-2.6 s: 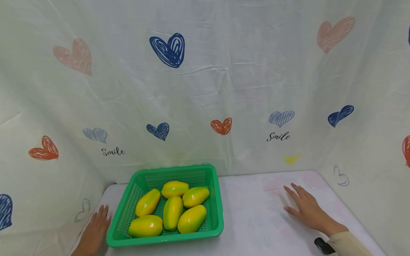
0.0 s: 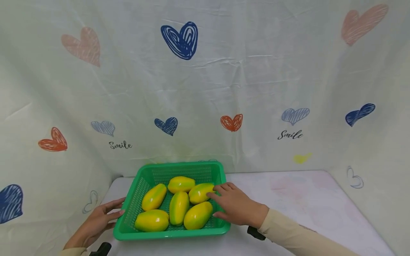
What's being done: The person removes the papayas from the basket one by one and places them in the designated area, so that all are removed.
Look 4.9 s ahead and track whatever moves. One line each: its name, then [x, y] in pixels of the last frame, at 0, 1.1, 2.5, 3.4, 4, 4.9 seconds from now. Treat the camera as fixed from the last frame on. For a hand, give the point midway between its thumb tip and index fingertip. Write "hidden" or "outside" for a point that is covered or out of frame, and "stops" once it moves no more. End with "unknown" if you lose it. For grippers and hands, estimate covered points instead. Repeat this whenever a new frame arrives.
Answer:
yellow-green papaya: [198, 215] [196, 217] [199, 218] [201, 213] [216, 198] [263, 199]
right hand: [208, 208] [198, 222] [194, 225] [196, 222] [211, 208] [259, 205]

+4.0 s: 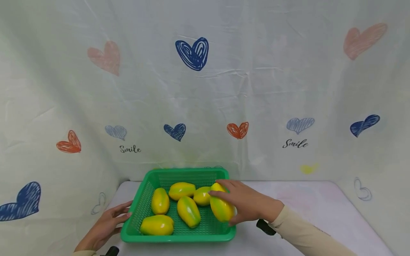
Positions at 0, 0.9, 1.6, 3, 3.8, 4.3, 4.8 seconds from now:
yellow-green papaya: [222, 203] [269, 206] [271, 206] [265, 203] [267, 203] stops
right hand: [217, 212] [264, 212] [267, 211] [261, 208] unknown

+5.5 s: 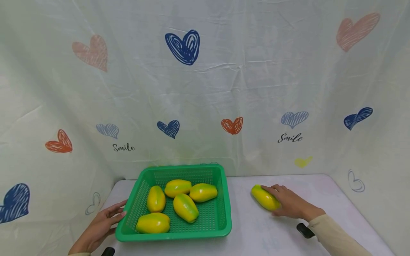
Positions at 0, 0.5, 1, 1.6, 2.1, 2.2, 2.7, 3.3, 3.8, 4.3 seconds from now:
right hand: [267, 203] [268, 203] [269, 202] [270, 197] [257, 196] [253, 196] [231, 192] [206, 200] [194, 205] [186, 208]

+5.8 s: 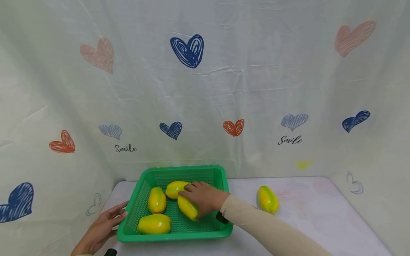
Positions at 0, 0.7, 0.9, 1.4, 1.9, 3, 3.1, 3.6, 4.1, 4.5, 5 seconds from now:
yellow-green papaya: [189, 206] [215, 191] [229, 188] [253, 186] [275, 189] [289, 196] [289, 197] [288, 199] stops
right hand: [184, 209] [211, 195] [225, 192] [251, 190] [274, 192] [288, 199] [288, 200] [287, 201] [285, 202] stops

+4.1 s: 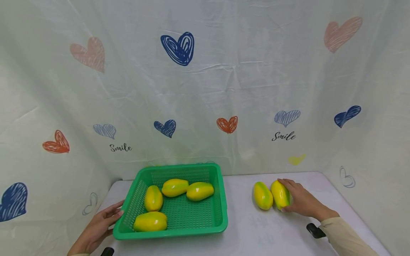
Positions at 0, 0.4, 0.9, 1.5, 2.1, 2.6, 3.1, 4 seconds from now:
yellow-green papaya: [281, 195] [280, 195] [279, 193] [279, 193] [280, 192] [280, 191] [280, 190] [277, 184]

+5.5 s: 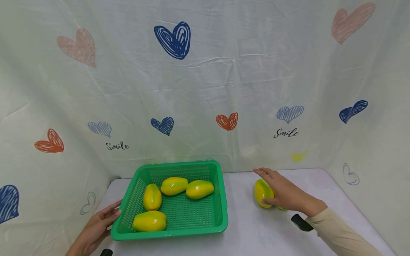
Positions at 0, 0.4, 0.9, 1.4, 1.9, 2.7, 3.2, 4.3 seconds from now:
right hand: [257, 188] [250, 188] [240, 190] [229, 193] [217, 195] [206, 195] [203, 194] [195, 191]

